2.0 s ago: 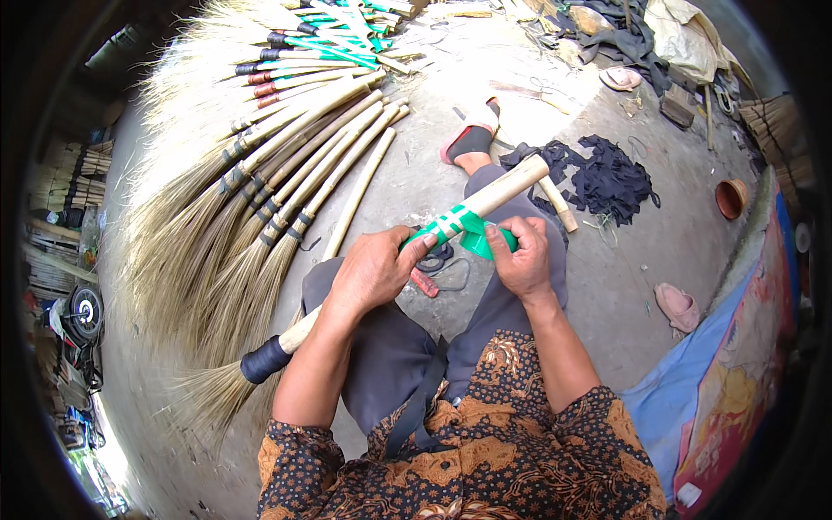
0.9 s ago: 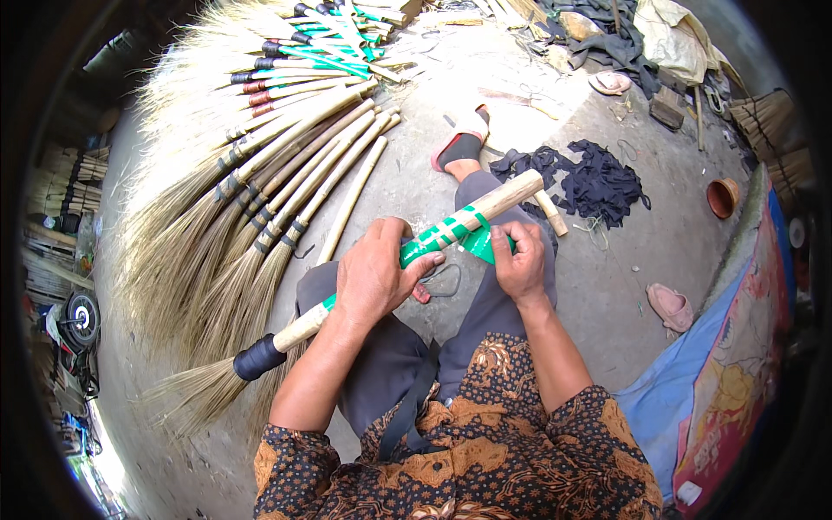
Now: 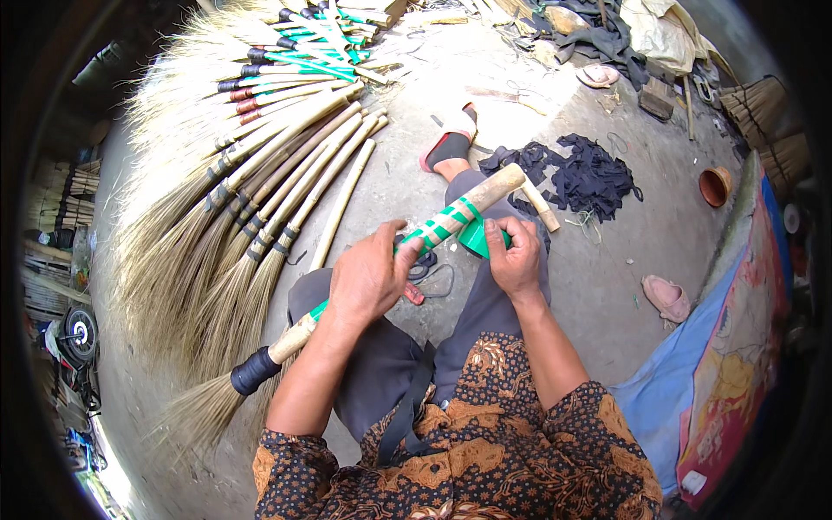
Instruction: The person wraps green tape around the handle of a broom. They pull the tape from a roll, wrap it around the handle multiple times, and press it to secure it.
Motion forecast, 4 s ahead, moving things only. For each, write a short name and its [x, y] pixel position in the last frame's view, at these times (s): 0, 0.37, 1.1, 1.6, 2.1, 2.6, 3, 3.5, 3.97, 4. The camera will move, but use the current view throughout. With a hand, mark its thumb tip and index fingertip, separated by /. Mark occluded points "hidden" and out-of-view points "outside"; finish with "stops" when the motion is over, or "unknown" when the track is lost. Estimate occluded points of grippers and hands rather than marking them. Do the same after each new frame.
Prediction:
right hand: [486, 225]/[490, 234] [491, 224]/[492, 235] [491, 223]/[496, 231] stops

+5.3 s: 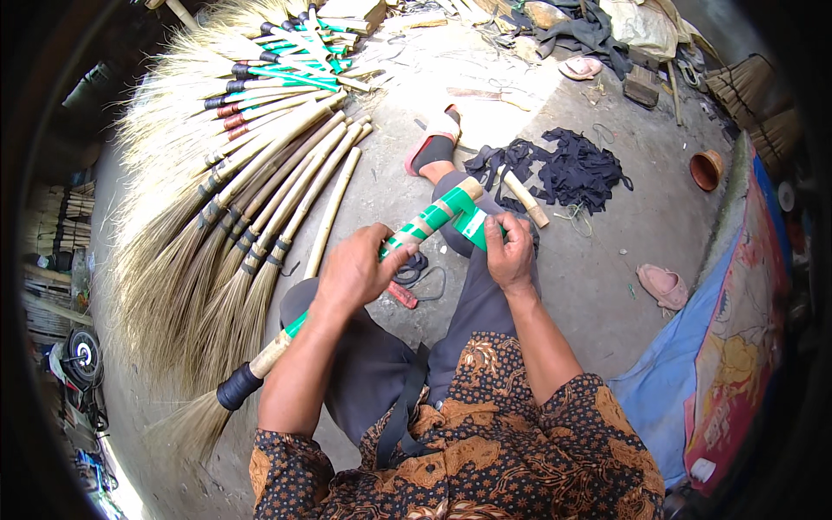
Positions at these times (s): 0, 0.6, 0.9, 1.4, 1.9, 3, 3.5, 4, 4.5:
left hand: [411, 248]/[385, 246] [407, 248]/[383, 228] [405, 238]/[377, 224] [407, 242]/[383, 236] [411, 236]/[382, 235] [408, 243]/[384, 230] [410, 245]/[390, 233] [413, 245]/[398, 223] [428, 228]/[415, 190]
right hand: [479, 220]/[486, 228] [482, 217]/[486, 228] [484, 215]/[486, 227] [478, 215]/[482, 223] [474, 217]/[480, 225] [468, 208]/[472, 224] stops

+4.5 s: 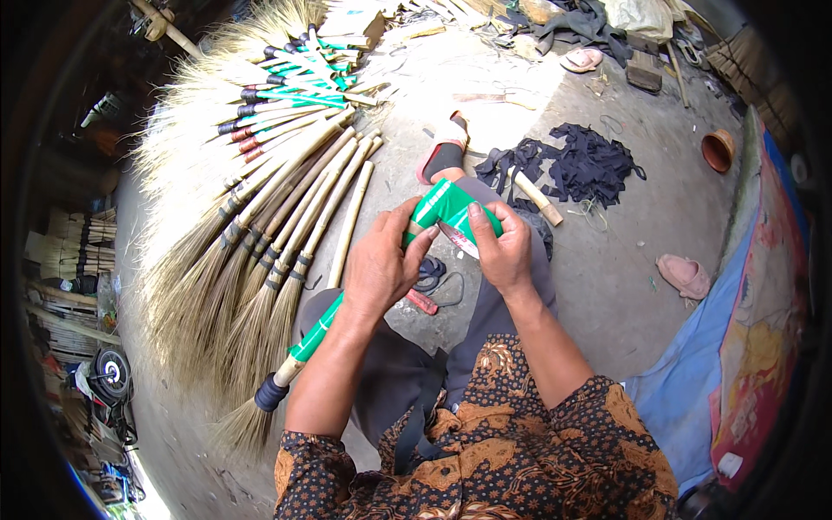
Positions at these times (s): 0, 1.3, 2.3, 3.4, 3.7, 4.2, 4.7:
straw broom with green-taped wooden handle: [337, 309] [329, 312] [347, 282] [275, 435] [259, 379] [333, 319] [352, 322]
roll of green tape: [473, 226] [459, 224] [437, 247] [481, 404] [478, 398] [569, 265] hidden
left hand: [433, 235]/[417, 200] [413, 245]/[404, 208] [403, 265]/[374, 226] outside [353, 498]/[214, 397] [431, 246]/[412, 248] [448, 274]/[435, 214]
right hand: [468, 207]/[474, 230] [450, 216]/[460, 230] [415, 263]/[445, 257] [494, 466]/[496, 440] [476, 471]/[498, 434] [569, 257]/[575, 268] [475, 247]/[475, 213]

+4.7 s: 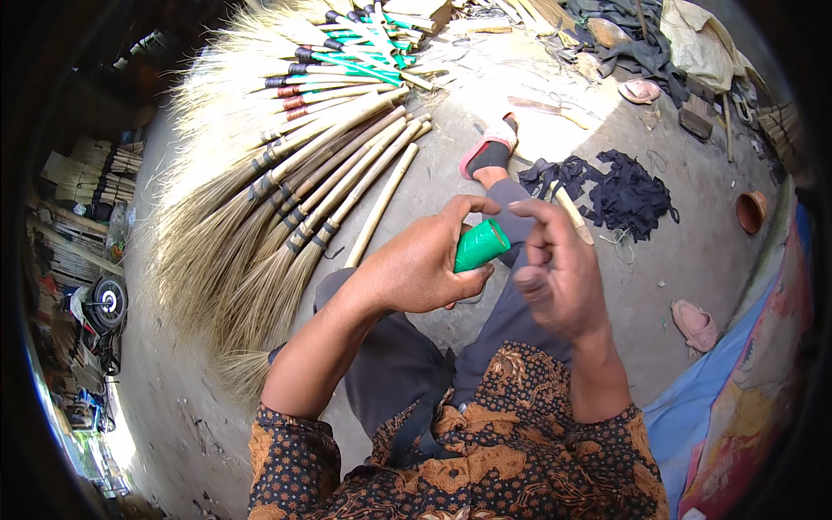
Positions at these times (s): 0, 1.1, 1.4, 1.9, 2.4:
straw broom with green-taped wooden handle: [383, 302] [298, 220] [344, 167] [316, 206] [296, 220]
left hand: [492, 273]/[491, 211] [218, 208]/[233, 207] [260, 165]/[293, 156] [256, 176]/[298, 182] [230, 192]/[265, 191]
right hand: [527, 252]/[528, 219] [417, 307]/[427, 292] [423, 300]/[429, 290] [428, 293]/[439, 276] [412, 299]/[417, 282]

